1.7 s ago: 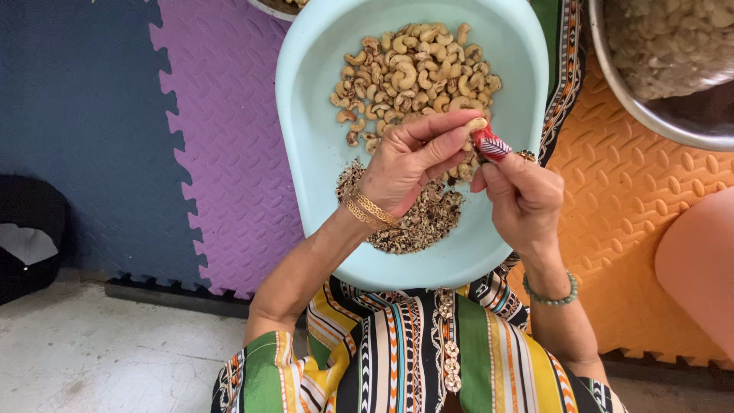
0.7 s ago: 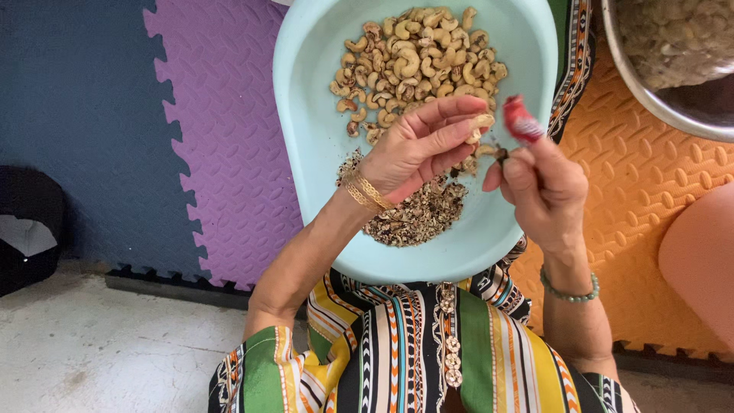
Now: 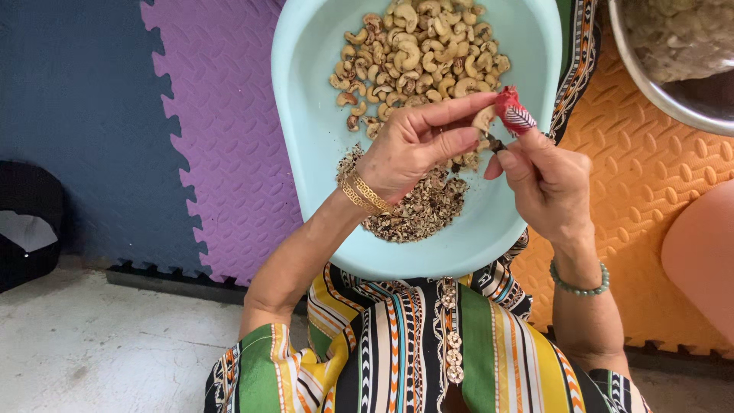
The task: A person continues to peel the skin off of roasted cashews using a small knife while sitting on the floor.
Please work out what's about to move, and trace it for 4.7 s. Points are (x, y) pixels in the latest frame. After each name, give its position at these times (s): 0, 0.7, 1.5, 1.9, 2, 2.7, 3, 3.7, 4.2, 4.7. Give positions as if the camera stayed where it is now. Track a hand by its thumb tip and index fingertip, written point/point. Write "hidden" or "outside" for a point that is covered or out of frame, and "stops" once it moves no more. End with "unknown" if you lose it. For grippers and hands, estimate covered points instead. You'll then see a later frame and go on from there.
small black-handled knife: (495, 146) (495, 141) (488, 139) (485, 149) (483, 151) (482, 149) (491, 136) (506, 125) (482, 122) (486, 127)
cashew nut: (483, 117) (475, 124) (467, 116) (469, 126) (467, 128) (467, 130) (461, 129) (438, 122) (422, 117) (427, 134)
cashew nut: hidden hidden hidden hidden hidden hidden hidden (425, 38) (474, 102) (480, 110)
left hand: (475, 138)/(490, 98) (469, 140)/(481, 105) (468, 138)/(477, 99) (468, 152)/(474, 109) (465, 154)/(471, 111) (470, 155)/(474, 116) (466, 158)/(474, 120) (428, 52)/(421, 48) (470, 121)/(475, 91) (473, 134)/(478, 100)
right hand: (505, 156)/(504, 118) (500, 149)/(494, 120) (496, 150)/(498, 103) (491, 161)/(486, 133) (488, 162)/(483, 136) (488, 158)/(479, 133) (489, 145)/(480, 120) (514, 125)/(518, 85) (491, 134)/(490, 115) (493, 141)/(491, 114)

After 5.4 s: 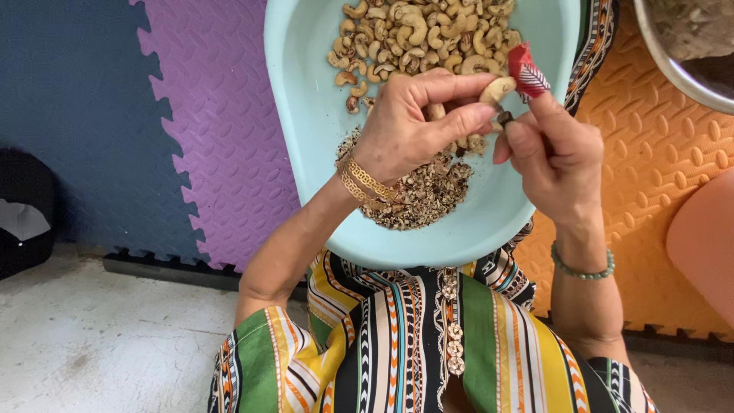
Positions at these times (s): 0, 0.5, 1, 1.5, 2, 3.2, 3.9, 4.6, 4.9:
small black-handled knife: (505, 117) (511, 105) (537, 118) (516, 126) (550, 123) (538, 120) (502, 113) (511, 108) (538, 102)
cashew nut: (497, 89) (495, 94) (492, 83) (466, 96) hidden hidden hidden hidden hidden
left hand: (489, 118)/(498, 80) (493, 118)/(498, 91) (479, 108)/(496, 78) (477, 109)/(493, 64) (423, 34)/(431, 24) (484, 51)/(482, 42) (484, 110)/(493, 78) (492, 114)/(494, 84) (481, 106)/(503, 69)
right hand: (516, 129)/(520, 77) (517, 119)/(512, 94) (548, 106)/(525, 91) (523, 129)/(512, 89) (561, 114)/(541, 98) (548, 113)/(529, 102) (510, 129)/(521, 89) (524, 120)/(516, 100) (544, 109)/(536, 74)

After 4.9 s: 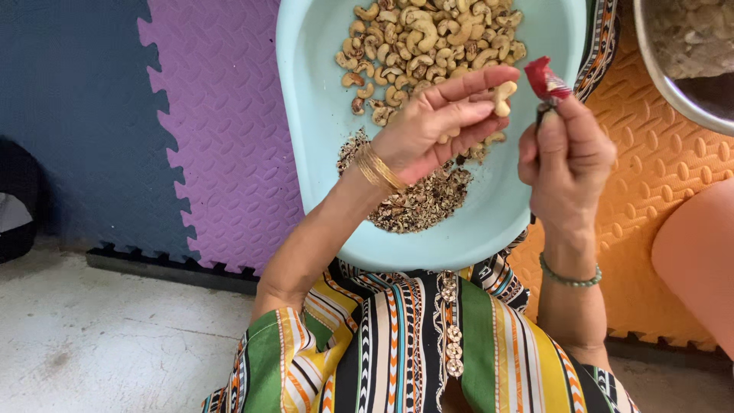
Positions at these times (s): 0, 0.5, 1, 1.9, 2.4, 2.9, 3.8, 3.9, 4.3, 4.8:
small black-handled knife: (544, 112) (558, 123) (557, 125) (571, 128) (549, 116) (529, 125) (518, 123) (521, 122) (545, 115) (560, 116)
cashew nut: (503, 98) (468, 115) (464, 112) hidden hidden hidden hidden hidden hidden hidden
cashew nut: hidden hidden hidden hidden (493, 67) (503, 88) (506, 106) (508, 105) (516, 103) (502, 93)
left hand: (490, 113)/(512, 79) (474, 66)/(525, 85) (451, 49)/(509, 67) (491, 83)/(504, 75) (481, 73)/(493, 57) (490, 97)/(510, 79) (495, 110)/(512, 88) (497, 110)/(513, 89) (503, 110)/(526, 93) (492, 87)/(531, 84)
right hand: (550, 119)/(543, 85) (567, 126)/(556, 90) (565, 130)/(556, 98) (585, 127)/(572, 102) (558, 119)/(555, 106) (538, 123)/(528, 90) (525, 136)/(530, 94) (535, 137)/(516, 139) (551, 124)/(556, 84) (565, 123)/(558, 86)

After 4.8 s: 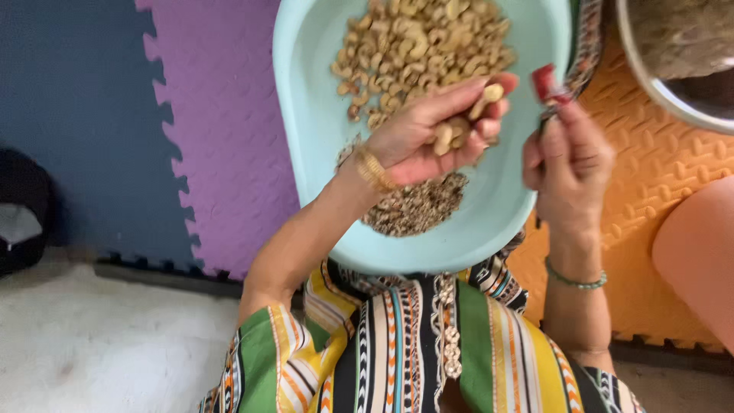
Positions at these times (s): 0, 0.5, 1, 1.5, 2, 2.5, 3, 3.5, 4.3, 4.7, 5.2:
small black-handled knife: (546, 119) (505, 139) (576, 129) (530, 108) (504, 116) (499, 124) (492, 150) (492, 138) (501, 129) (492, 122) (506, 119)
cashew nut: (487, 99) outside (495, 50) (477, 68) (492, 72) (485, 90) (484, 116) (484, 115) (484, 96) (480, 98) (483, 93)
left hand: (478, 93)/(515, 90) outside (499, 27)/(538, 11) (483, 70)/(506, 52) (488, 110)/(508, 48) (476, 124)/(502, 63) (476, 145)/(506, 91) (477, 144)/(504, 90) (472, 117)/(493, 74) stops
right hand: (551, 126)/(543, 90) (510, 150)/(500, 126) (585, 137)/(574, 92) (538, 121)/(532, 85) (510, 128)/(506, 92) (502, 141)/(500, 103) (499, 159)/(499, 114) (498, 150)/(500, 121) (512, 142)/(503, 123) (501, 131)/(496, 106) (507, 128)/(503, 83)

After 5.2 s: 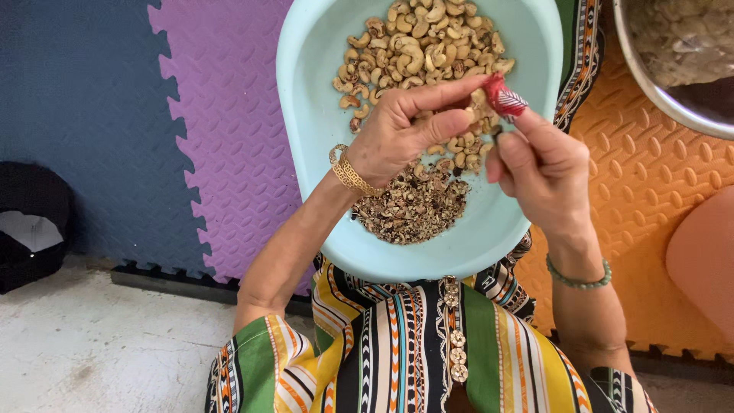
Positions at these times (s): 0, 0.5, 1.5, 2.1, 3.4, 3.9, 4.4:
small black-handled knife: (502, 130) (487, 133) (489, 152) hidden (445, 194) (520, 139) (508, 133)
cashew nut: (477, 106) (474, 118) (479, 131) (467, 111) hidden hidden hidden
left hand: (468, 125)/(485, 83) (471, 142)/(481, 92) (473, 158)/(486, 111) (455, 126)/(475, 101) outside outside/(466, 3) (434, 76)/(439, 66)
right hand: (504, 139)/(499, 96) (492, 148)/(493, 113) (497, 166)/(508, 113) (512, 147)/(495, 170) (451, 200)/(439, 194) (528, 142)/(517, 133) (516, 137)/(503, 127)

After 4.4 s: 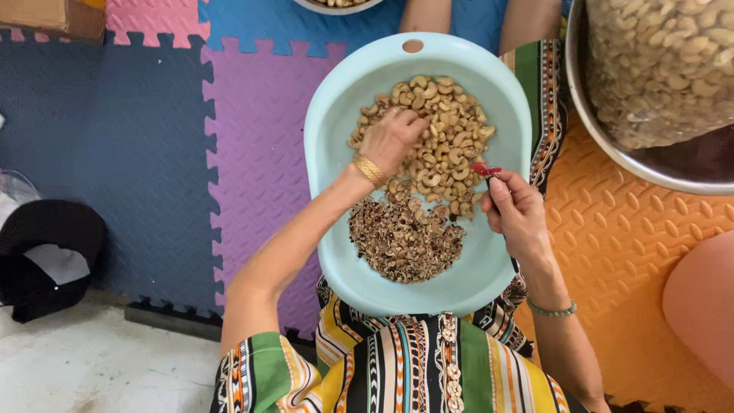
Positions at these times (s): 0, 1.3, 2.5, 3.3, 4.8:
small black-handled knife: (490, 184) (472, 169) (525, 181) (520, 193) (496, 147)
cashew nut: hidden (468, 147) (461, 109) outside (476, 110)
left hand: (427, 136)/(430, 128) (460, 164)/(470, 137) (445, 123)/(457, 101) (709, 6)/outside (470, 125)/(472, 102)
right hand: (496, 187)/(485, 178) (475, 178)/(488, 140) (536, 166)/(537, 141) (524, 177)/(513, 154) (493, 162)/(496, 134)

